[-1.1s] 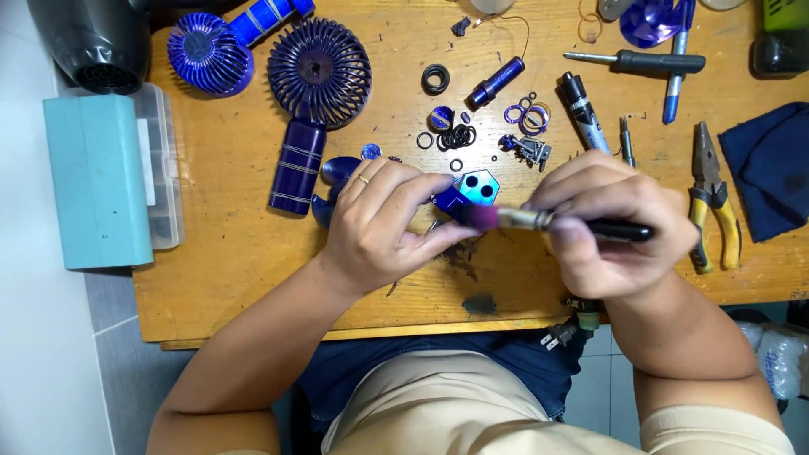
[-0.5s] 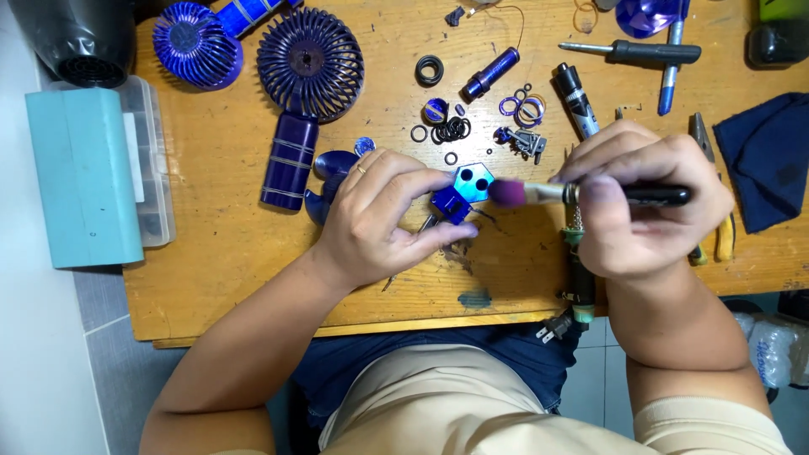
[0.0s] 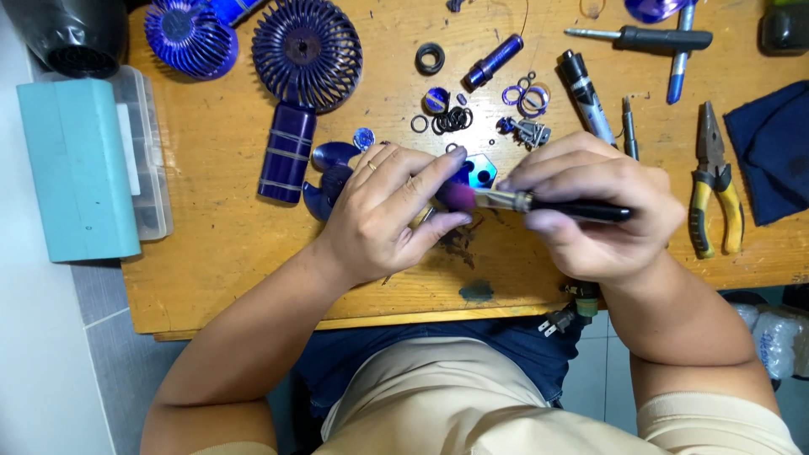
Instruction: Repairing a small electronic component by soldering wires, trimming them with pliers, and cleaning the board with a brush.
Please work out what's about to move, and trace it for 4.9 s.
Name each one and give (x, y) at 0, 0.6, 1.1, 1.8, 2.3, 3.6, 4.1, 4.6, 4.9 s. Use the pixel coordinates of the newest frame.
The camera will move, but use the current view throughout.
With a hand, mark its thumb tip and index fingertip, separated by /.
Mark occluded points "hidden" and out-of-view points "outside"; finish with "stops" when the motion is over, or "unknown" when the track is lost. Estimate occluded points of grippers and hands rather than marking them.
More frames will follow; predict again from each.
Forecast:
black-handled brush with purple bristles: (536, 205) (573, 185) (532, 194) (546, 206) (534, 204) (547, 177) (561, 201) (553, 184) (539, 195)
small blue rectangular electronic component: (449, 193) (446, 179) (445, 166) (455, 183) (447, 199) (442, 183) (453, 195) (450, 183) (447, 180)
left hand: (466, 214)/(456, 154) (457, 208)/(445, 149) (450, 201)/(444, 131) (458, 214)/(451, 145) (446, 238)/(458, 173) (441, 225)/(448, 152) (452, 233)/(451, 163) (458, 204)/(446, 155) (457, 198)/(439, 152)
right hand: (537, 209)/(544, 189) (580, 178)/(589, 171) (527, 192)/(538, 188) (543, 203)/(550, 192) (531, 225)/(544, 205) (543, 180)/(554, 173) (564, 191)/(572, 182) (541, 178)/(555, 178) (534, 190)/(549, 188)

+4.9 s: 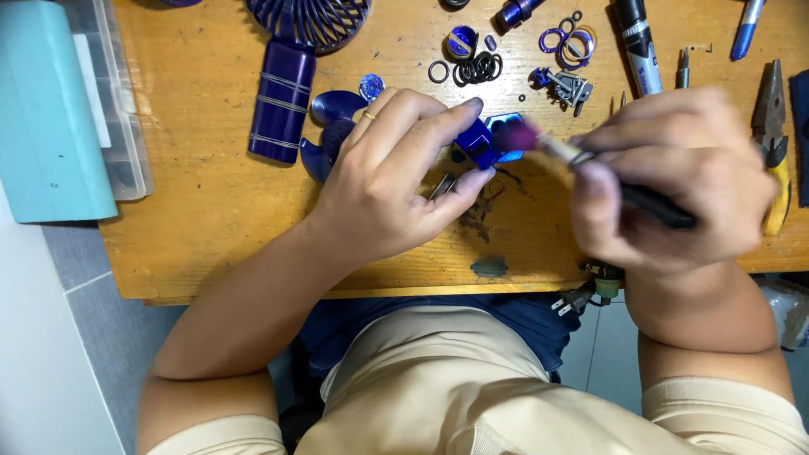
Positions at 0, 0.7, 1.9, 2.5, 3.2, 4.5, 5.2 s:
black-handled brush with purple bristles: (592, 168) (588, 156) (594, 151) (571, 176) (622, 180) (643, 166) (642, 144)
small blue rectangular electronic component: (478, 144) (477, 144) (487, 151) (492, 152) (485, 151) (483, 160) (499, 192)
left hand: (487, 165)/(472, 108) (484, 159)/(467, 115) (480, 170)/(487, 115) (483, 168)/(489, 117) (487, 172)/(478, 111) (477, 215)/(481, 117) (470, 217)/(489, 185)
right hand: (588, 161)/(604, 160) (575, 166)/(596, 160) (588, 148)/(608, 148) (557, 184)/(579, 182) (612, 188)/(633, 186) (658, 154)/(669, 145) (592, 189)/(623, 147)

